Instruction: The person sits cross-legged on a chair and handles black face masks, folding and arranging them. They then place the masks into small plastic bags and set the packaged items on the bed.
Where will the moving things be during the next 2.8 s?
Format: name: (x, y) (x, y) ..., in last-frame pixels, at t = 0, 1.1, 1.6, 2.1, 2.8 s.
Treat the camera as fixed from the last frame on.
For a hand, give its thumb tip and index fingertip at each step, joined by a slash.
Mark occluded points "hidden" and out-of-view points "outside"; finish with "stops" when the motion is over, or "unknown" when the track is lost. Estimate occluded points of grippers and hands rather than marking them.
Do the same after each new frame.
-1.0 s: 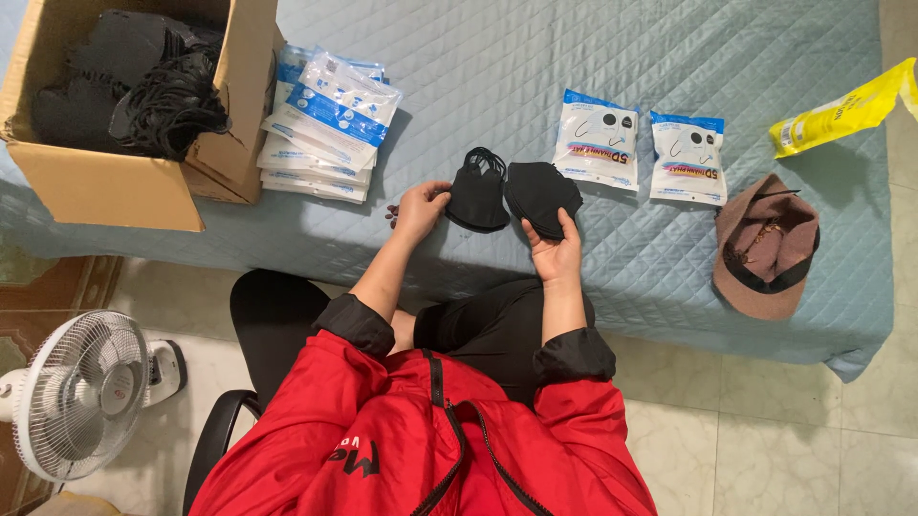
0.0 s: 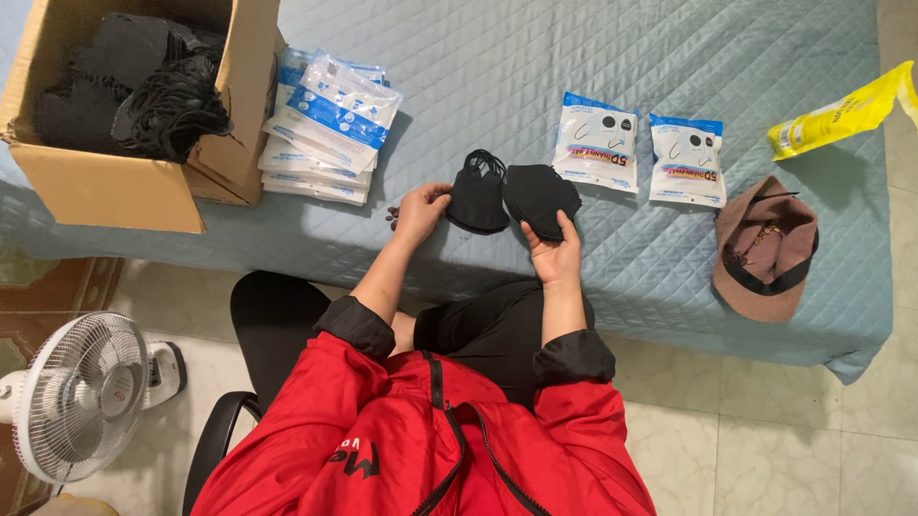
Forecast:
stack of black face masks: (539, 199) (539, 199) (537, 199) (533, 198) (518, 199)
left hand: (449, 198)/(451, 189) (449, 199)/(450, 189) (448, 199)/(450, 189) (445, 194)/(445, 182) (486, 193)/(482, 178)
right hand: (558, 209)/(550, 207) (557, 209)/(550, 208) (556, 208)/(549, 208) (550, 209)/(544, 208) (534, 213)/(528, 209)

